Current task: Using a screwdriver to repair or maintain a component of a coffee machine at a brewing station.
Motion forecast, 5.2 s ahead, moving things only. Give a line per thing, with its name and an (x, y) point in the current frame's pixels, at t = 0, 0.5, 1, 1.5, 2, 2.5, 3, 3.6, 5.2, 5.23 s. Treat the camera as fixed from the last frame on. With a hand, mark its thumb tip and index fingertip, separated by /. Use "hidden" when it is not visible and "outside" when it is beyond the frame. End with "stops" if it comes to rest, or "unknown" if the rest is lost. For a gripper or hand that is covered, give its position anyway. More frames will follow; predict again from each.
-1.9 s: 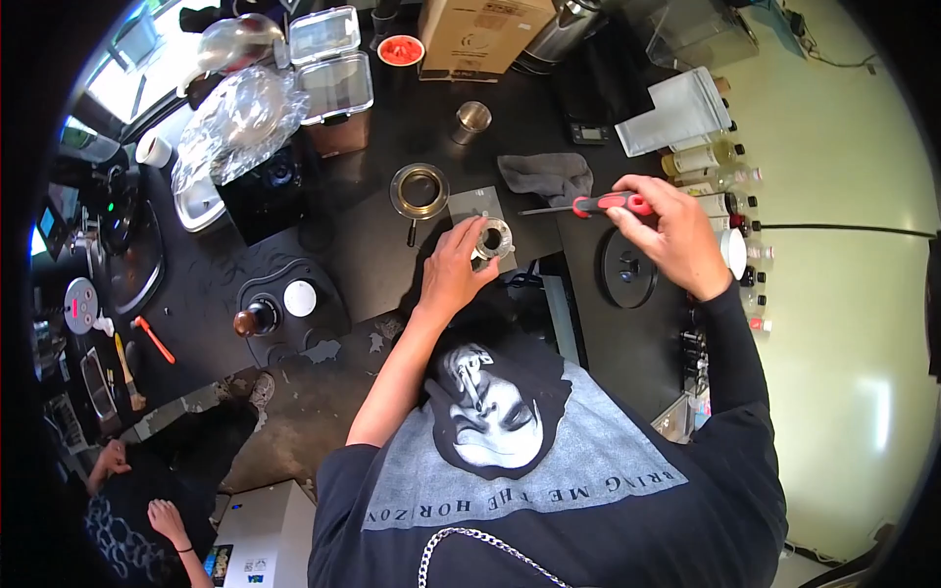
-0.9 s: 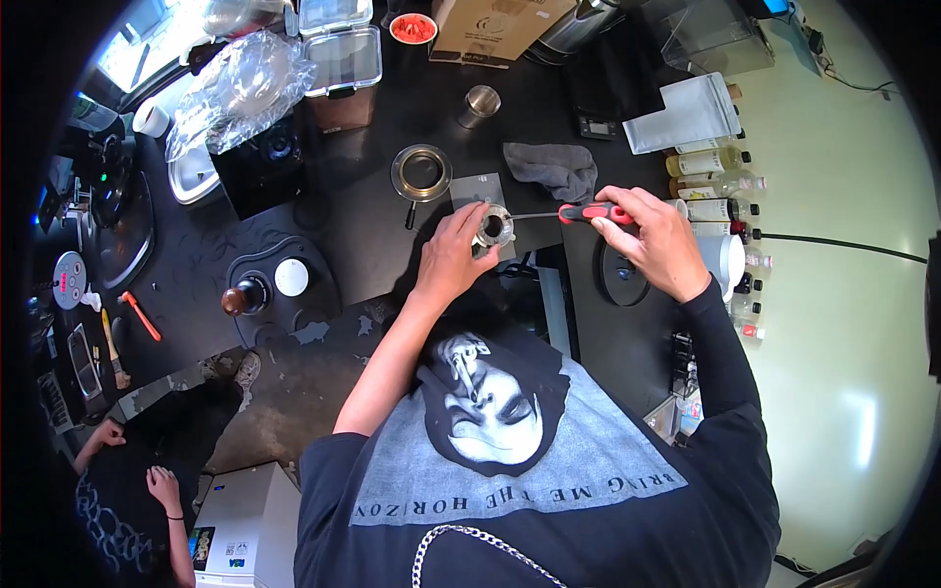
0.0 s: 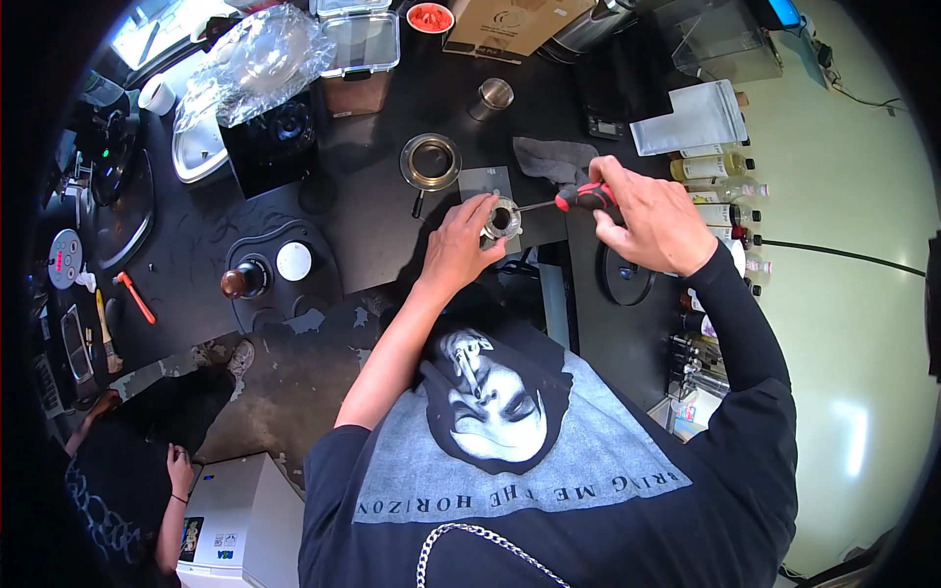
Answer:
red and black screwdriver: (573, 198) (577, 195) (577, 196) (569, 207) (567, 204) (554, 206) (579, 198) (655, 273) (612, 259) (611, 259)
left hand: (499, 241)/(494, 197) (500, 241)/(495, 197) (498, 240)/(496, 196) (492, 239)/(493, 193) (486, 245)/(488, 204) (476, 246)/(482, 201) (500, 247)/(493, 189) (168, 236)/(153, 233) (473, 218)/(472, 206) (473, 218)/(471, 207)
right hand: (592, 209)/(608, 182) (606, 207)/(612, 181) (602, 208)/(611, 185) (591, 221)/(600, 194) (574, 222)/(585, 195) (562, 206)/(594, 209) (602, 191)/(618, 187) (687, 220)/(665, 211) (630, 263)/(629, 248) (629, 263)/(629, 248)

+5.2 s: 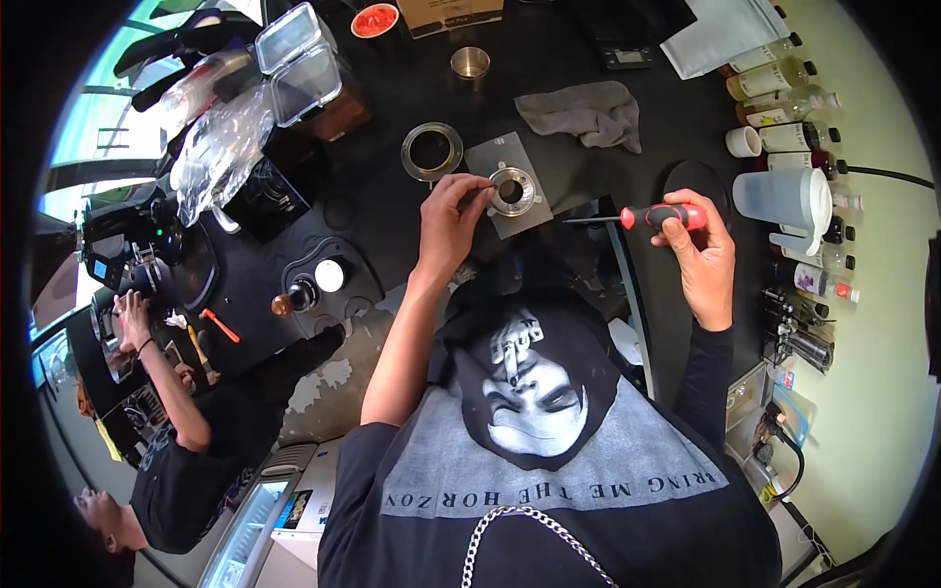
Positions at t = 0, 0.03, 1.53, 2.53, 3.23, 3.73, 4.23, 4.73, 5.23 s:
red and black screwdriver: (641, 218) (641, 218) (639, 205) (585, 180) (577, 178) (560, 168) (555, 159) (551, 153) (547, 160)
right hand: (661, 220)/(664, 199) (662, 220)/(664, 200) (662, 207)/(660, 185) (610, 191)/(611, 166) (602, 185)/(607, 158) (573, 183)/(577, 144) (573, 171)/(575, 133) (564, 160)/(569, 125) (559, 171)/(568, 132)

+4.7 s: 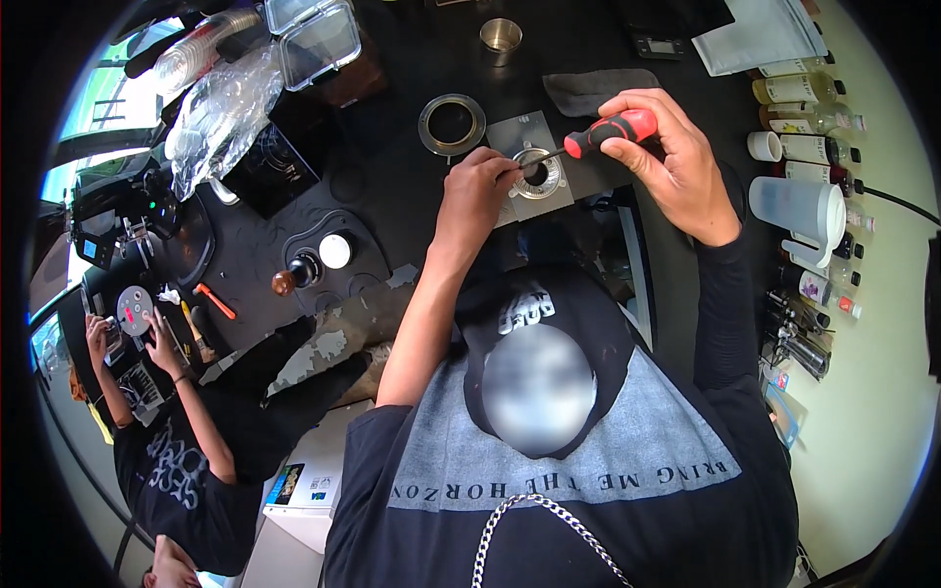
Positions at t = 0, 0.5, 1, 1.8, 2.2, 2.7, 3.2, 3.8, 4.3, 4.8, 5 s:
red and black screwdriver: (588, 141) (584, 148) (580, 146) (563, 151) (553, 150) (552, 147) (573, 156) (562, 144) (552, 137) (546, 141) (555, 142)
left hand: (520, 174)/(517, 164) (523, 174)/(516, 163) (526, 175)/(520, 166) (527, 175)/(520, 165) (525, 180)/(518, 162) (524, 177)/(520, 162) (526, 173)/(522, 163) (527, 175)/(522, 159) (519, 155)/(523, 129) (537, 165)/(539, 146) (538, 165)/(541, 147)
right hand: (602, 151)/(608, 113) (597, 162)/(608, 122) (596, 155)/(606, 114) (587, 166)/(586, 119) (568, 166)/(568, 119) (555, 155)/(571, 107) (592, 167)/(602, 126) (581, 145)/(589, 105) (536, 135)/(599, 123) (569, 157)/(580, 107) (592, 146)/(588, 106)

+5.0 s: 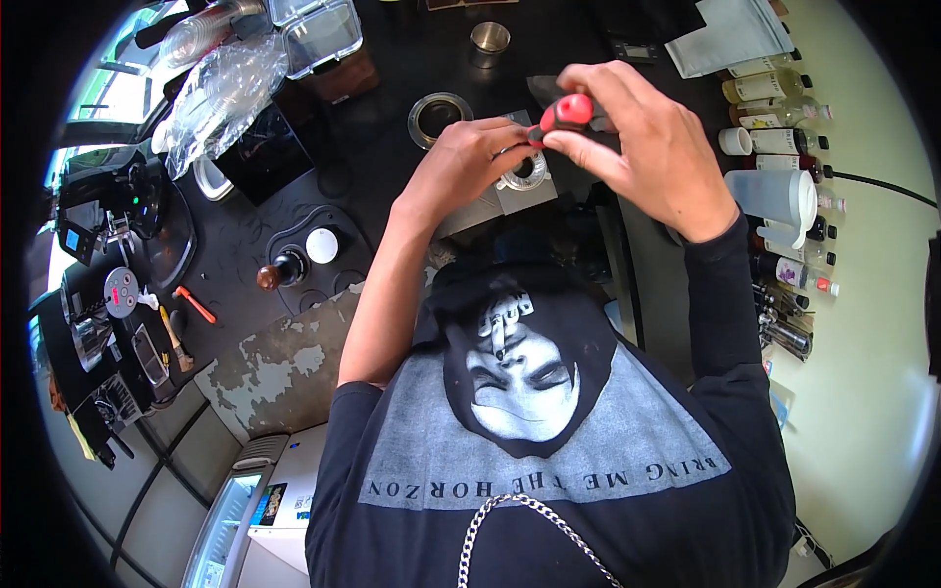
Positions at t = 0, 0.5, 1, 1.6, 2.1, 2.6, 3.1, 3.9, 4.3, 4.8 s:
red and black screwdriver: (547, 126) (552, 132) (548, 132) (542, 130) (543, 133) (546, 130) (542, 131) (552, 135) (554, 142) (558, 144)
left hand: (525, 156)/(528, 139) (530, 158)/(534, 141) (533, 157)/(537, 141) (531, 153)/(532, 142) (533, 154)/(533, 139) (530, 156)/(534, 139) (525, 153)/(531, 138) (533, 151)/(536, 142) (527, 184)/(520, 128) (532, 188)/(513, 144)
right hand: (582, 130)/(578, 93) (563, 143)/(585, 104) (561, 135)/(584, 111) (559, 134)/(567, 94) (582, 130)/(587, 100) (560, 143)/(578, 108) (571, 143)/(575, 111) (579, 142)/(595, 106) (581, 145)/(595, 116) (574, 155)/(590, 120)

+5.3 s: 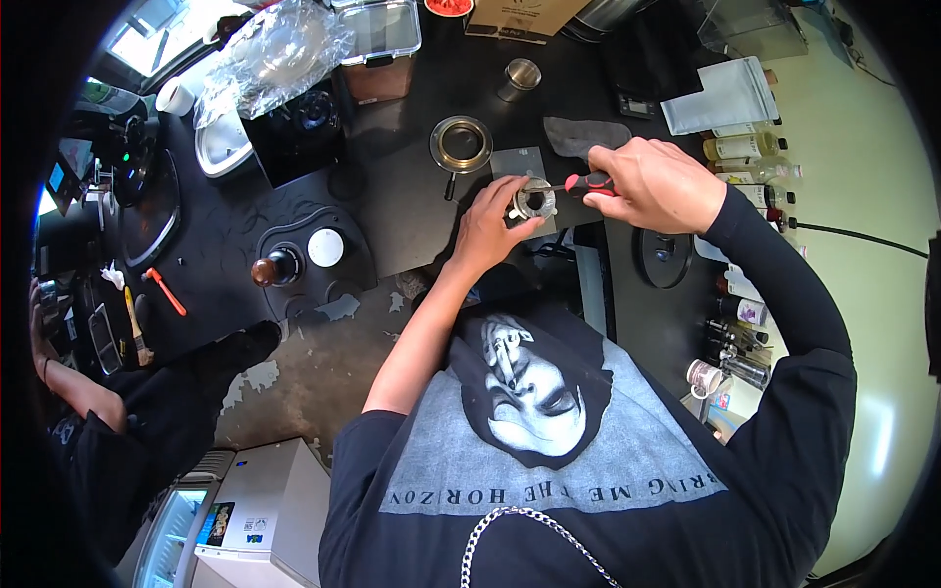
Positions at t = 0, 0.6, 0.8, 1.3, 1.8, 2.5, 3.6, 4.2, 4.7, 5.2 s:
red and black screwdriver: (582, 184) (573, 172) (578, 181) (562, 174) (575, 169) (624, 185) (595, 186) (595, 171) (595, 172) (591, 186)
right hand: (591, 201)/(614, 178) (578, 178)/(607, 175) (587, 197)/(602, 183) (582, 187)/(598, 180) (579, 171)/(606, 167) (638, 203)/(647, 189) (613, 198)/(615, 186) (601, 174)/(627, 171) (599, 177)/(626, 170) (613, 193)/(618, 184)

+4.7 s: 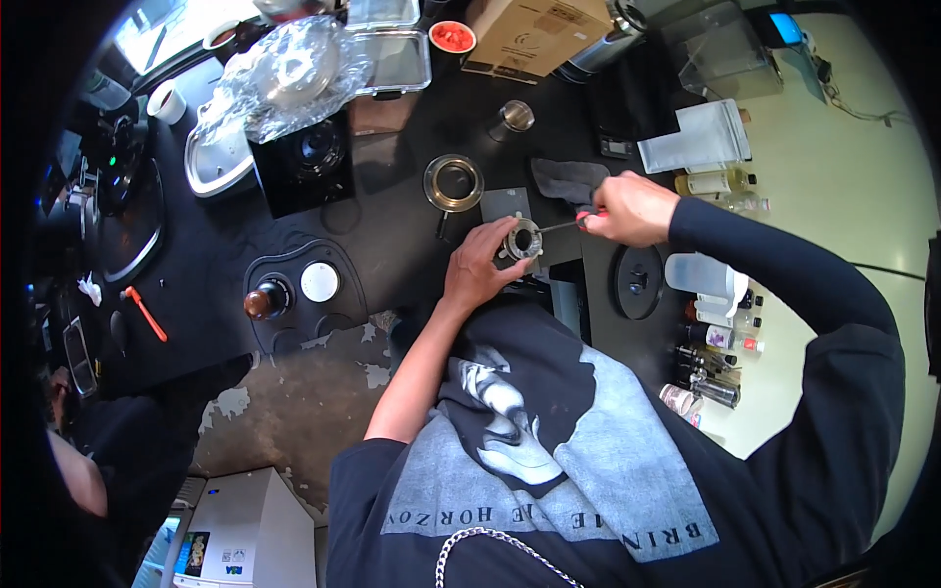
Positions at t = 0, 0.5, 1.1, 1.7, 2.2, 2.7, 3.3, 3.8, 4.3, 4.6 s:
red and black screwdriver: (584, 219) (579, 232) (582, 220) (629, 292) (645, 301) (621, 274) (621, 291) (613, 291) (607, 287) (598, 284)
left hand: (523, 263)/(517, 222) (523, 265)/(515, 223) (530, 266)/(521, 226) (252, 199)/(250, 192) (199, 164)/(195, 160) (442, 263)/(437, 247) (497, 255)/(492, 237) (496, 255)/(494, 238) (497, 260)/(496, 240) (501, 265)/(508, 243)
right hand: (588, 224)/(612, 217) (600, 239)/(604, 231) (592, 228)/(601, 216) (642, 301)/(647, 298) (649, 323)/(656, 310) (628, 292)/(629, 282) (627, 307)/(627, 296) (621, 307)/(620, 294) (616, 301)/(613, 288) (607, 301)/(607, 287)

